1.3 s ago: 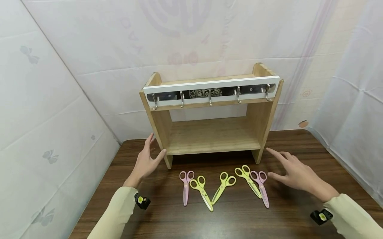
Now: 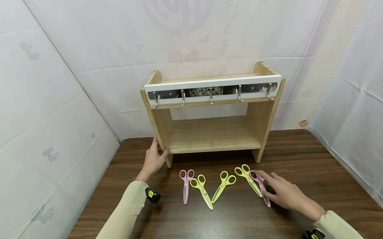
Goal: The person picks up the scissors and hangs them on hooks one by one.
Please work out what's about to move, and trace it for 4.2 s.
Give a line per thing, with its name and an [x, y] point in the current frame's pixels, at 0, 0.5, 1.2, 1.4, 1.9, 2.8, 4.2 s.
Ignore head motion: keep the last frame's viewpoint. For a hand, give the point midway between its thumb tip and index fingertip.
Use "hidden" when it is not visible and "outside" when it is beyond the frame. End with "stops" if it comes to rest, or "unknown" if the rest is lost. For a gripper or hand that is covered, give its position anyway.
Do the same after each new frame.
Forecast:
pink scissors: [262, 184] [265, 182] [266, 181] [266, 180] [267, 181] [276, 138] [271, 115]
right hand: [253, 182] [263, 180] [268, 188] [269, 189] [270, 188] [280, 144] [272, 121]

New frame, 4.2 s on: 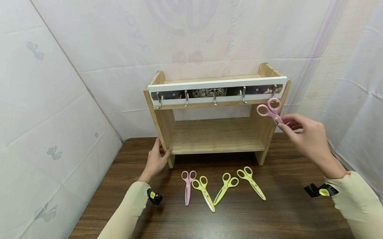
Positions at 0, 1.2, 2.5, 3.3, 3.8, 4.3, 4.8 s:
right hand: [276, 123] [271, 126] [267, 130] [262, 153] [252, 171] [249, 183] [250, 188]

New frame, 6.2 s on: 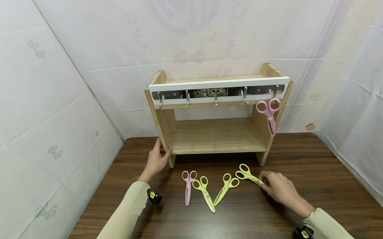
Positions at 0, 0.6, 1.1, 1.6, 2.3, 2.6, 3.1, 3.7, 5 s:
yellow scissors: [251, 177] [251, 169] [253, 158] [255, 145] [254, 119] [250, 118] [247, 119] [244, 118] [242, 117]
right hand: [255, 185] [258, 174] [258, 165] [262, 152] [258, 128] [251, 128] [249, 130] [244, 130] [241, 136]

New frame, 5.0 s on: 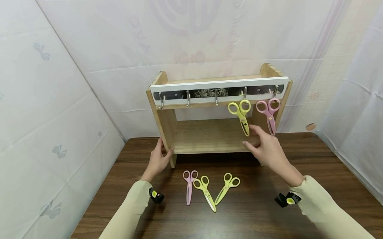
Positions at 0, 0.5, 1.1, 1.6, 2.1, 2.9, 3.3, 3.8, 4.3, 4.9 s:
yellow scissors: [227, 187] [227, 187] [225, 188] [225, 190] [224, 190] [229, 188] [234, 187] [237, 184] stops
right hand: [242, 135] [238, 158] [220, 185] [217, 194] [216, 195] [227, 194] [235, 192] [240, 192] stops

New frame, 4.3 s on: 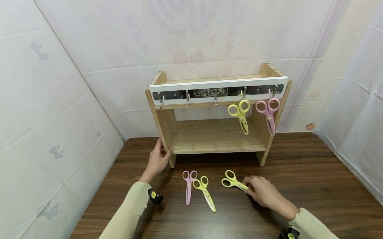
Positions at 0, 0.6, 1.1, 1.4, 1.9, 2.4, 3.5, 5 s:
yellow scissors: [237, 184] [238, 183] [242, 170] [242, 159] [234, 143] [226, 127] [219, 121] [215, 119]
right hand: [240, 192] [241, 192] [246, 177] [245, 164] [237, 148] [227, 135] [220, 131] [215, 133]

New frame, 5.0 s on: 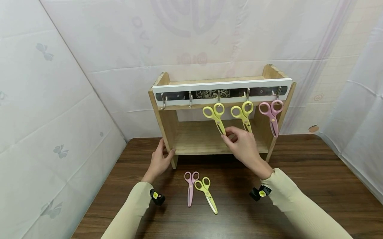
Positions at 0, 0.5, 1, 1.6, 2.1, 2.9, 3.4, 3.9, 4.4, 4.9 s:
yellow scissors: [206, 192] [206, 192] [206, 192] [207, 192] [207, 192] [219, 191] [223, 189] [226, 185] [226, 185] [225, 174]
right hand: [218, 135] [219, 144] [209, 177] [201, 195] [202, 197] [219, 196] [224, 195] [229, 191] [229, 191] [228, 179]

